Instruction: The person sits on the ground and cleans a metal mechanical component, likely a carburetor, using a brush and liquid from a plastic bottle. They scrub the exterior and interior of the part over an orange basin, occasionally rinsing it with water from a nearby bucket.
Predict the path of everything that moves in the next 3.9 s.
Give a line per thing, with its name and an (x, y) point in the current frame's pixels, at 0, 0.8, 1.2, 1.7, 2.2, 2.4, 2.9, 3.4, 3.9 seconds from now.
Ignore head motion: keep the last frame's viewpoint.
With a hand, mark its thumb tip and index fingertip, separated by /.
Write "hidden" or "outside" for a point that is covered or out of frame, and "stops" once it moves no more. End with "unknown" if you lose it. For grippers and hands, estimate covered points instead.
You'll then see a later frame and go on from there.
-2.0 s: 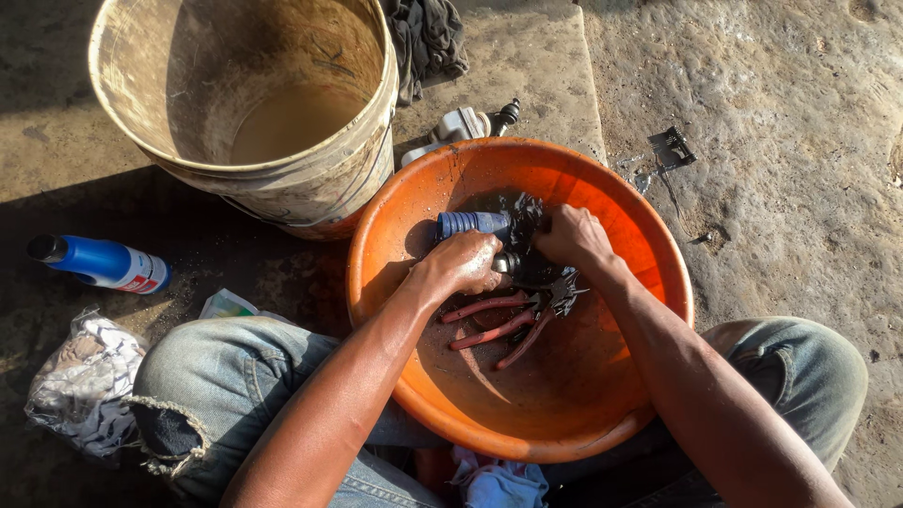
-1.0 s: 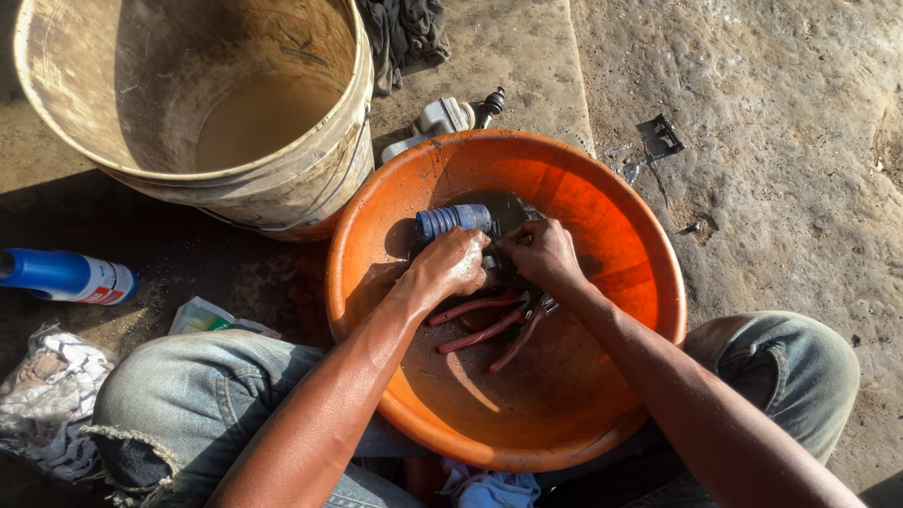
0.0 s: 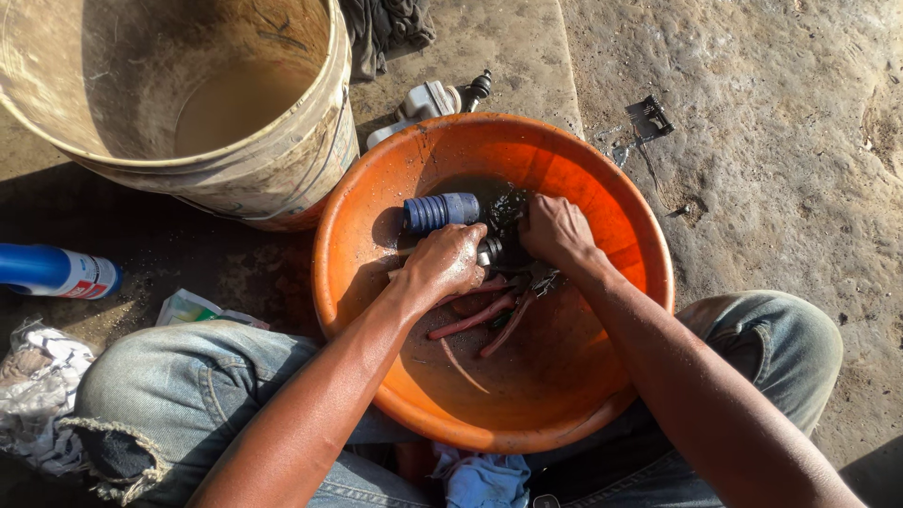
metal cylinder component: (477, 255) (449, 270) stops
left hand: (473, 270)/(476, 244) (491, 282)/(487, 232) (504, 301)/(485, 245) (461, 304)/(476, 247) (500, 295)/(478, 246) (489, 287)/(476, 249) (512, 305)/(477, 272) (502, 286)/(483, 239) (507, 289)/(478, 250)
right hand: (521, 225)/(528, 220) (504, 252)/(511, 242) (504, 239)/(511, 234) (508, 244)/(517, 243) (501, 234)/(517, 233) (505, 247)/(521, 241) (519, 230)/(526, 225) (507, 243)/(521, 237) (508, 224)/(524, 224)

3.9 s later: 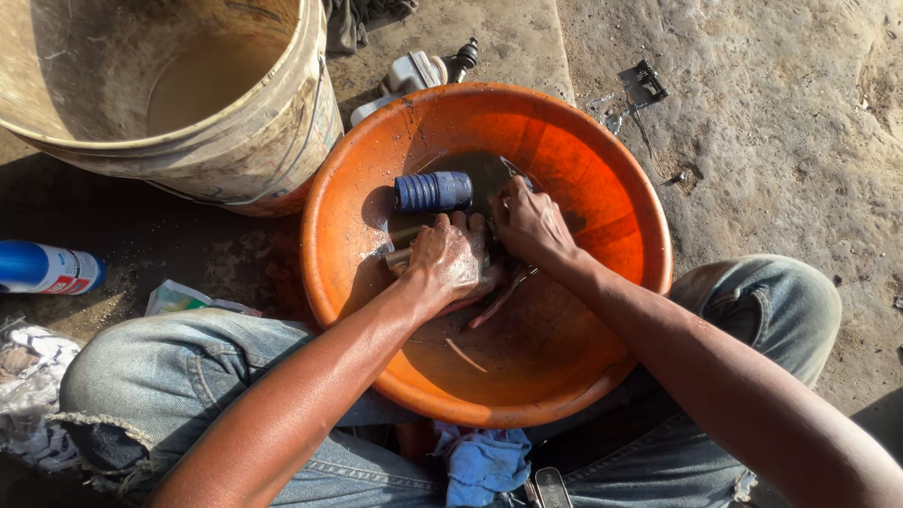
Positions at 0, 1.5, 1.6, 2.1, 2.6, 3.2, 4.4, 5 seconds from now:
metal cylinder component: (442, 253) (443, 251) (442, 253) (442, 252) (442, 255) (443, 245) (417, 244) (417, 233)
left hand: (499, 268)/(468, 230) (501, 269)/(473, 229) (498, 274)/(468, 235) (502, 267)/(468, 232) (497, 270)/(471, 228) (492, 265)/(471, 216) (451, 273)/(453, 248) (435, 220)/(443, 234)
right hand: (497, 201)/(513, 200) (494, 215)/(507, 211) (498, 220)/(509, 216) (496, 211)/(507, 203) (509, 221)/(510, 204) (507, 208)/(494, 191) (473, 250)/(459, 236) (474, 267)/(456, 255)

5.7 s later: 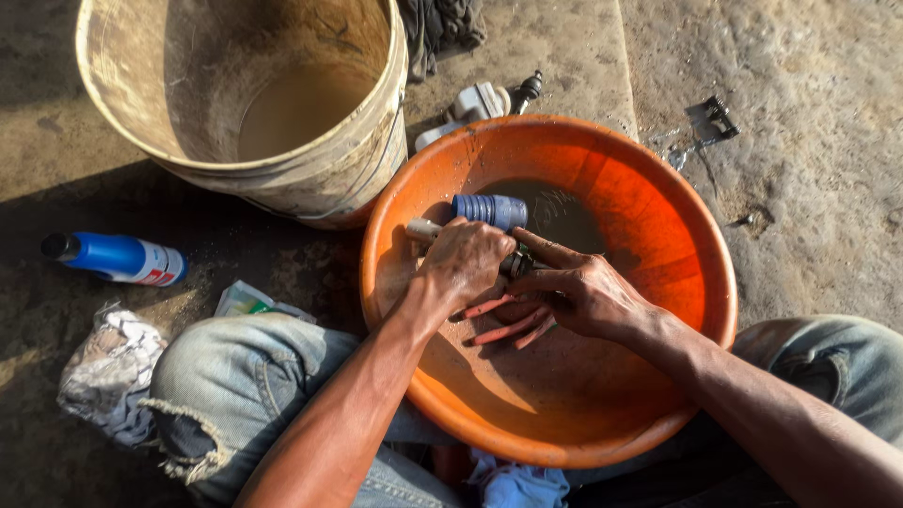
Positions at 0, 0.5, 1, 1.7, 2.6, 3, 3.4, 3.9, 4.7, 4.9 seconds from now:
metal cylinder component: (470, 247) (469, 248) (467, 253) (466, 256) (468, 252) (471, 254) (465, 272) (467, 272) (477, 272) (482, 276)
left hand: (484, 241)/(491, 258) (508, 277)/(511, 255) (496, 248)/(503, 255) (489, 236)/(490, 252) (507, 273)/(513, 251) (506, 239)/(502, 254) (508, 237)/(496, 260) (532, 284)/(517, 273) (510, 296)/(525, 263) (512, 293)/(528, 277)
right hand: (545, 289)/(521, 276) (573, 236)/(556, 216) (535, 268)/(523, 251) (536, 283)/(523, 266) (579, 257)/(562, 243) (539, 269)/(525, 253) (531, 298)/(517, 284) (538, 293)/(526, 282) (579, 245)/(559, 240) (570, 238)/(556, 232)

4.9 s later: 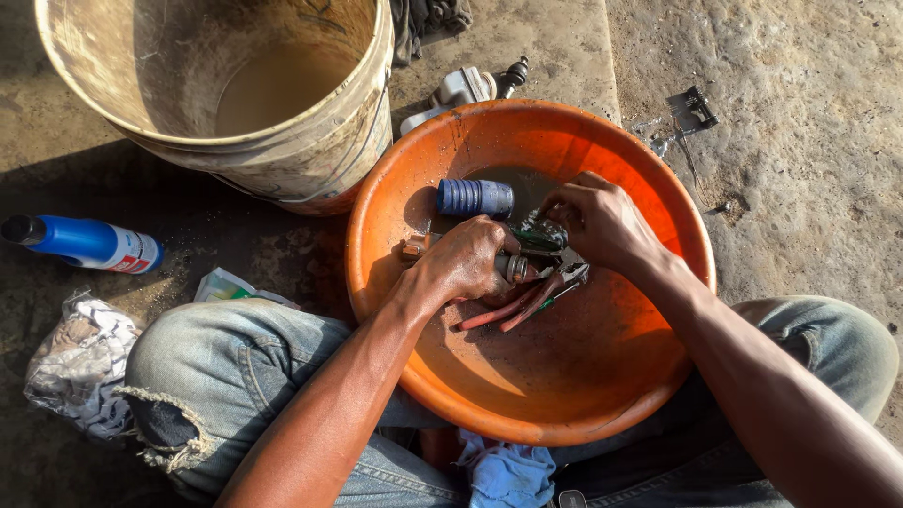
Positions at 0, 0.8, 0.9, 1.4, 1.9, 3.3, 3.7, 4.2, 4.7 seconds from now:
left hand: (497, 276)/(513, 261) (501, 235)/(505, 242) (501, 265)/(495, 267) (494, 269)/(501, 249) (485, 265)/(506, 253) (498, 250)/(503, 244) (499, 249)/(501, 245) (505, 248)/(500, 253) (499, 256)/(507, 247)
right hand: (555, 221)/(541, 214) (538, 263)/(516, 249) (538, 271)/(514, 259) (565, 245)/(558, 231) (600, 261)/(583, 249) (527, 259)/(529, 239) (527, 256)/(533, 252) (524, 242)/(526, 237) (530, 255)/(535, 246)

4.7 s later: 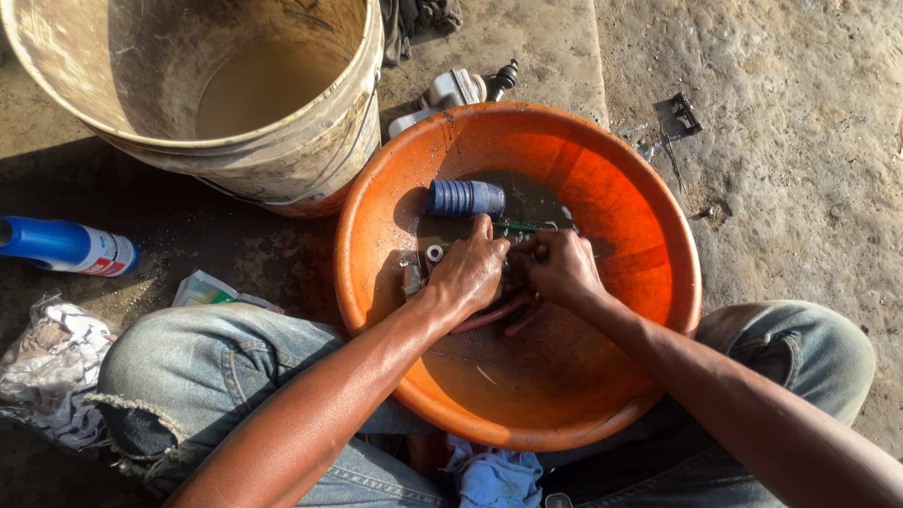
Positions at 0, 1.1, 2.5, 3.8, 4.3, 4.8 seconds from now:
left hand: (488, 260)/(496, 252) (487, 253)/(487, 251) (489, 250)/(489, 250) (474, 255)/(470, 235) (468, 252)/(460, 210) (473, 272)/(473, 232)
right hand: (519, 260)/(524, 251) (542, 227)/(542, 218) (517, 248)/(520, 241) (523, 256)/(518, 238) (524, 255)/(522, 243) (549, 229)/(544, 220)

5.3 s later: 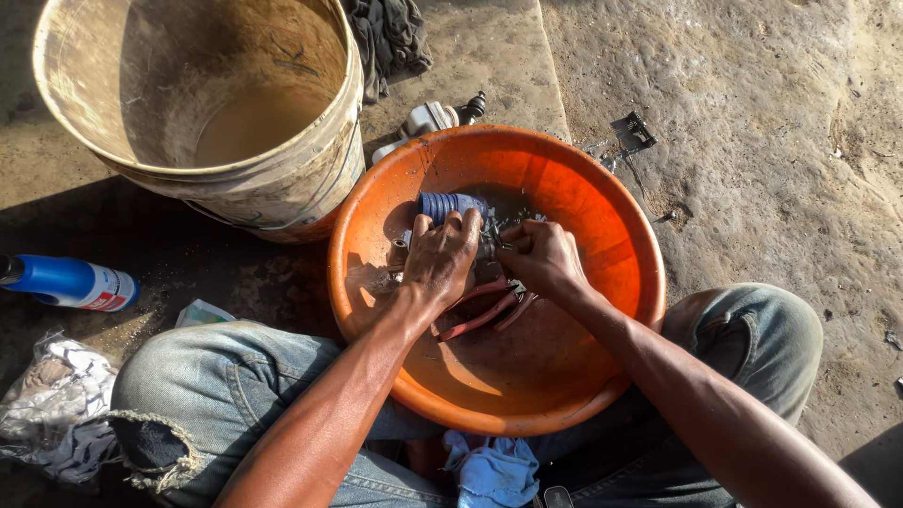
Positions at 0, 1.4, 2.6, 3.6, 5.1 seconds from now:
metal cylinder component: (443, 260) (442, 259) (436, 260) (442, 257) (488, 260)
left hand: (452, 246)/(467, 222) (460, 259)/(476, 218) (461, 244)/(473, 233) (471, 246)/(481, 241) (484, 225)/(481, 228)
right hand: (505, 255)/(509, 240) (500, 250)/(503, 251) (500, 246)/(493, 228) (498, 235)/(500, 230) (502, 210)/(494, 194)

